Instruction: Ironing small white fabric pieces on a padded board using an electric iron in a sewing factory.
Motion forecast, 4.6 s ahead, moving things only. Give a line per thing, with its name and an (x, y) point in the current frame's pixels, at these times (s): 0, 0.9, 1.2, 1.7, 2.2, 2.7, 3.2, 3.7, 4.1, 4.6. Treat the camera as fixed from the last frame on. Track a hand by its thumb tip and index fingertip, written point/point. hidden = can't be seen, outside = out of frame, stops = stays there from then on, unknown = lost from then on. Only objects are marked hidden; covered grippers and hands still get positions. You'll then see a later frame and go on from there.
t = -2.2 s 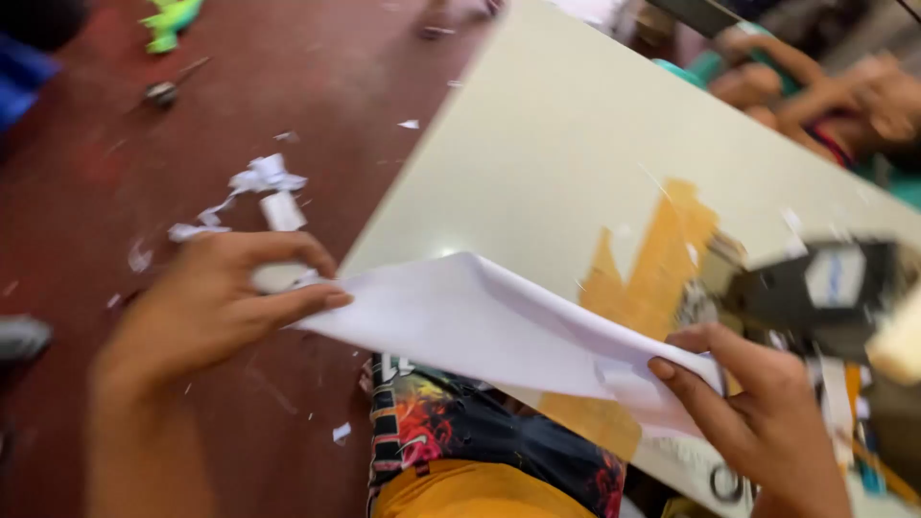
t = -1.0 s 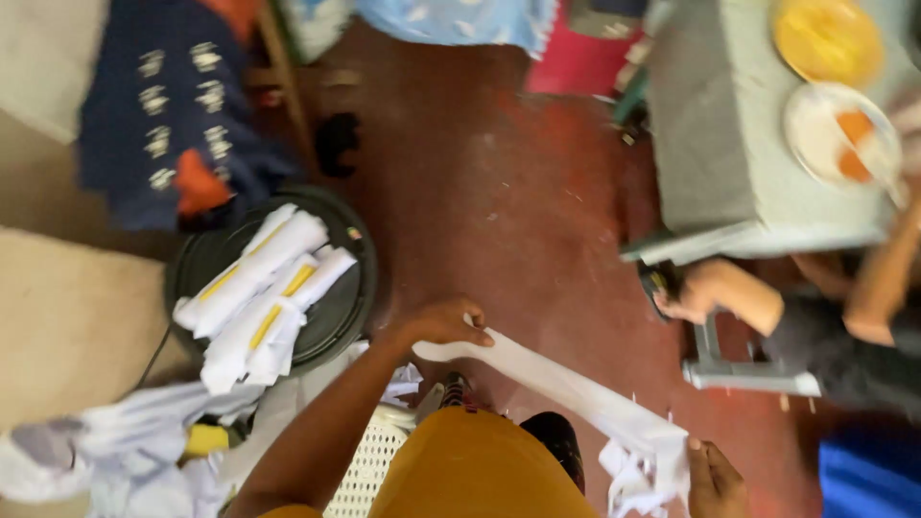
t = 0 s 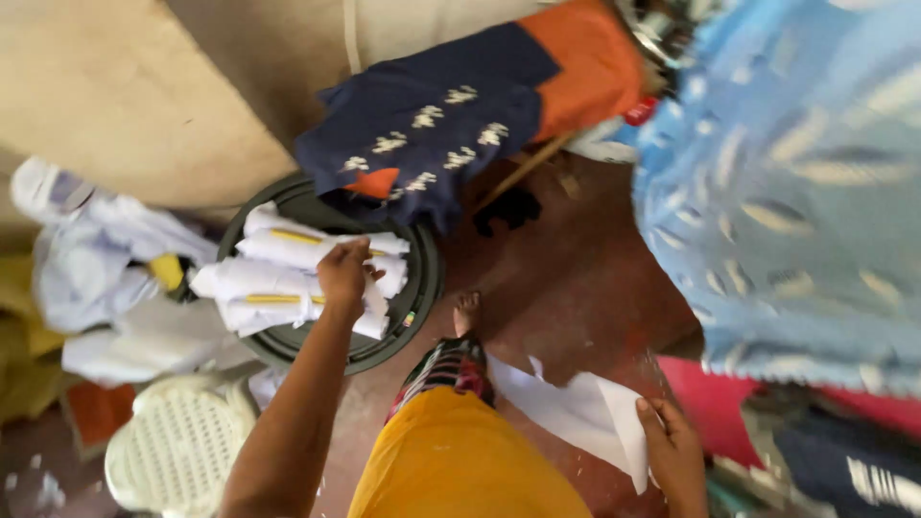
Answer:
white fabric piece: (576, 410) (609, 122) (625, 57) outside (451, 97) (459, 86) (451, 66) (457, 80) (453, 58) (451, 74)
narrow cream interfacing strip: hidden hidden hidden hidden (293, 309) (334, 195) (368, 204) (317, 216) (289, 131) hidden
navy embroidered garment: (424, 122) (421, 139) (365, 176) (285, 308) (291, 274) (281, 301) stops
left hand: (366, 240)/(368, 247) (323, 185)/(314, 199) (254, 252)/(258, 265) (220, 391)/(212, 420) (325, 250)/(302, 273) (383, 171)/(372, 168) (413, 140)/(372, 107) (372, 155)/(319, 160) (310, 106)/(291, 106) (322, 185)/(297, 176)
right hand: (642, 404)/(636, 411) (634, 95)/(635, 105) (641, 33)/(646, 46) outside (514, 18)/(522, 24) (525, 34)/(526, 42) (551, 28)/(549, 4) (557, 87)/(551, 64) (538, 99)/(528, 70) (560, 90)/(555, 62)

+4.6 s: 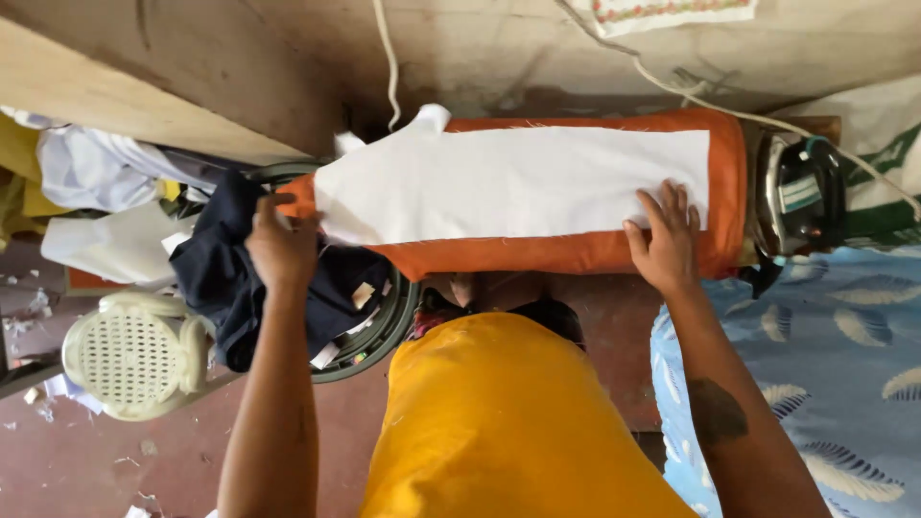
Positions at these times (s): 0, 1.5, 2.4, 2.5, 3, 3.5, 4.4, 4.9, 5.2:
white fabric piece: (497, 180) (579, 191) (579, 191) (579, 191) (544, 213) (521, 208) (544, 204) (527, 210) (503, 214)
narrow cream interfacing strip: hidden (640, 207) (624, 182) (601, 183) (588, 197) (614, 174) stops
left hand: (315, 218)/(289, 203) (500, 221)/(492, 227) (504, 174)/(495, 180) (491, 177)/(480, 179) (464, 198)/(453, 211) (429, 199)/(383, 177) (521, 221)/(508, 186) (513, 222)/(505, 188) (512, 222)/(501, 188)
right hand: (626, 224)/(638, 191) (692, 192)/(690, 186) (667, 202)/(666, 210) (659, 190)/(656, 185) (652, 205)/(649, 194) (653, 213)/(653, 192) (655, 222)/(659, 193) (653, 209)/(651, 182) (652, 208)/(651, 181)

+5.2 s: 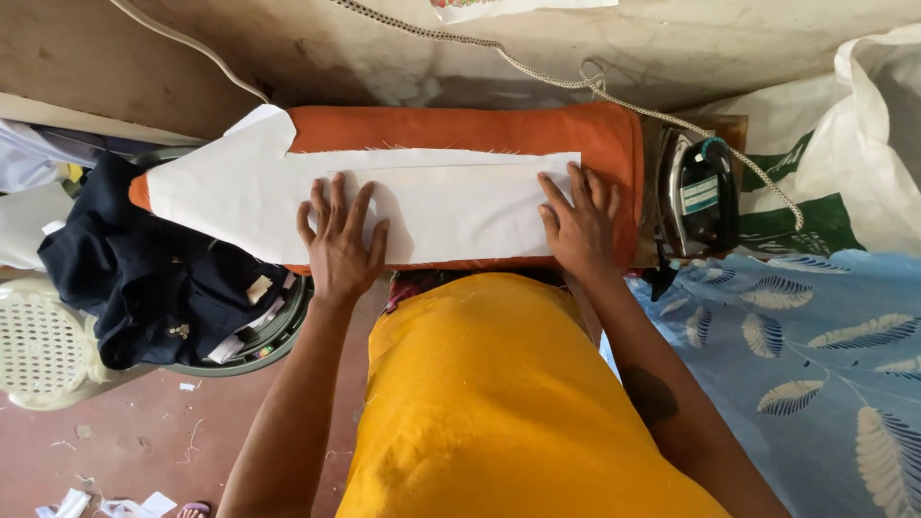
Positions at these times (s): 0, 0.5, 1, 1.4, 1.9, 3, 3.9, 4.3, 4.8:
electric iron: (699, 194) (699, 194) (699, 194) (697, 194) (704, 194) (619, 212) (557, 198) stops
left hand: (383, 219)/(368, 184) (380, 219)/(360, 179) (382, 216)/(357, 178) (501, 228)/(493, 179) (518, 229)/(504, 189) (489, 207)/(463, 170) (410, 201)/(360, 174) (414, 187)/(363, 163) (412, 191)/(362, 167)
right hand: (543, 207)/(541, 178) (541, 211)/(540, 182) (654, 168)/(680, 137) (688, 144)/(710, 133) (716, 146)/(732, 130) (594, 212)/(626, 208) (544, 195)/(574, 196) (545, 185)/(567, 174) (528, 199)/(530, 161)

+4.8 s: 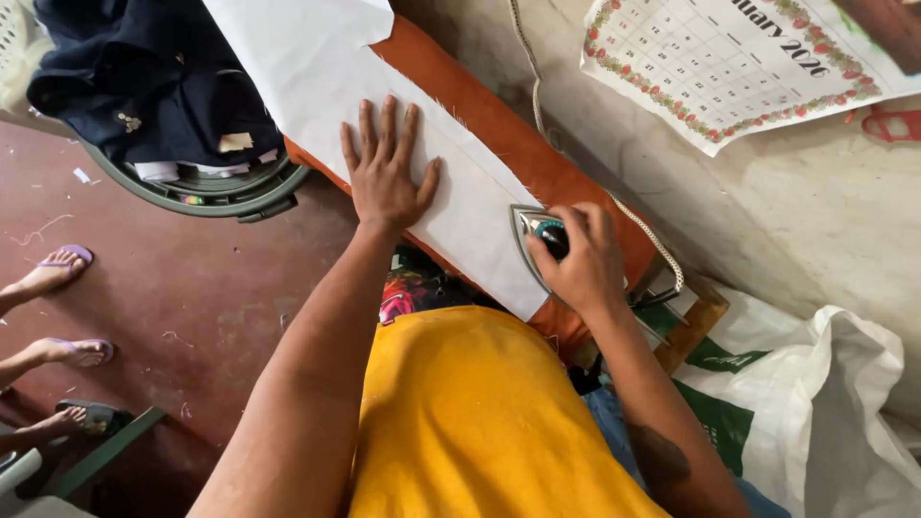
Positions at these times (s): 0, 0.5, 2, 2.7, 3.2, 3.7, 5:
electric iron: (554, 256) (552, 255) (522, 218) (507, 195) (507, 197) (551, 250) (520, 212)
left hand: (439, 158)/(414, 104) (439, 157)/(416, 102) (440, 130)/(375, 75) stops
right hand: (527, 239)/(552, 210) (550, 213)/(556, 212) (516, 201)/(533, 222) (509, 181)/(514, 192) (502, 178)/(508, 185) (554, 240)/(560, 252) (526, 202)/(532, 195)

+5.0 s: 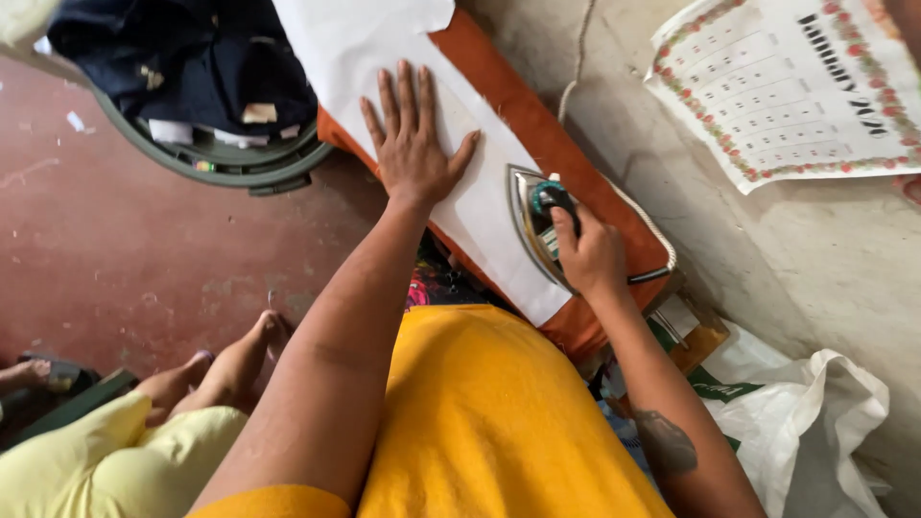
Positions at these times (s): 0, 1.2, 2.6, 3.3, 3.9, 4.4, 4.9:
electric iron: (550, 223) (585, 281) (577, 271) (532, 206) (566, 255) (559, 251) (489, 167)
left hand: (478, 130)/(422, 68) (520, 173)/(459, 103) (483, 136)/(426, 71) (475, 124)/(428, 65) (474, 125)/(425, 67) (465, 126)/(422, 66) (389, 63)/(389, 24)
right hand: (557, 214)/(559, 207) (588, 277)/(602, 297) (584, 266)/(583, 276) (538, 193)/(539, 201) (573, 243)/(567, 255) (563, 245)/(573, 267) (486, 152)/(504, 176)

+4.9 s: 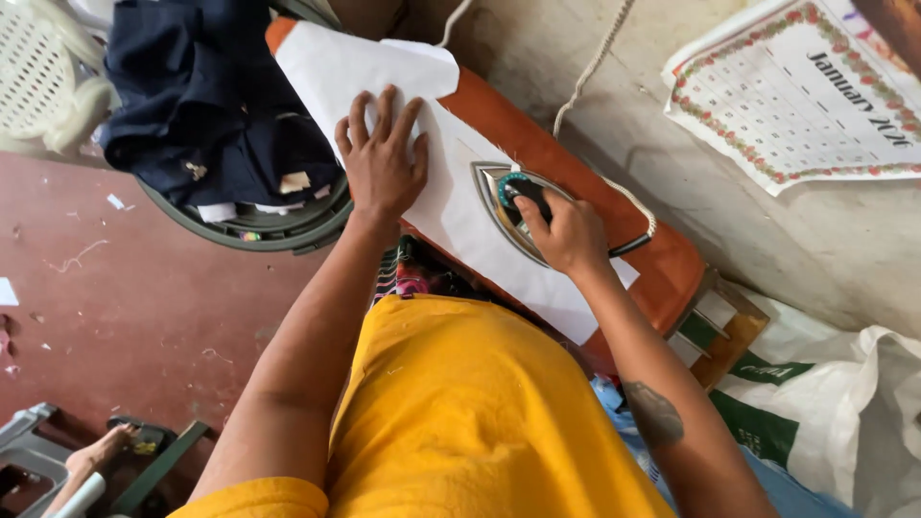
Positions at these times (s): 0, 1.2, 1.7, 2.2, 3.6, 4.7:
electric iron: (525, 211) (471, 168) (469, 172) (532, 230) (490, 191) (552, 247)
left hand: (420, 135)/(416, 102) (400, 73)/(368, 29) (401, 75)/(370, 35) (399, 75)/(370, 32) (400, 74)/(371, 32) (426, 100)/(391, 36)
right hand: (522, 201)/(539, 215) (459, 133)/(478, 170) (458, 133)/(475, 166) (527, 205)/(531, 224) (478, 155)/(495, 196) (559, 223)/(571, 254)

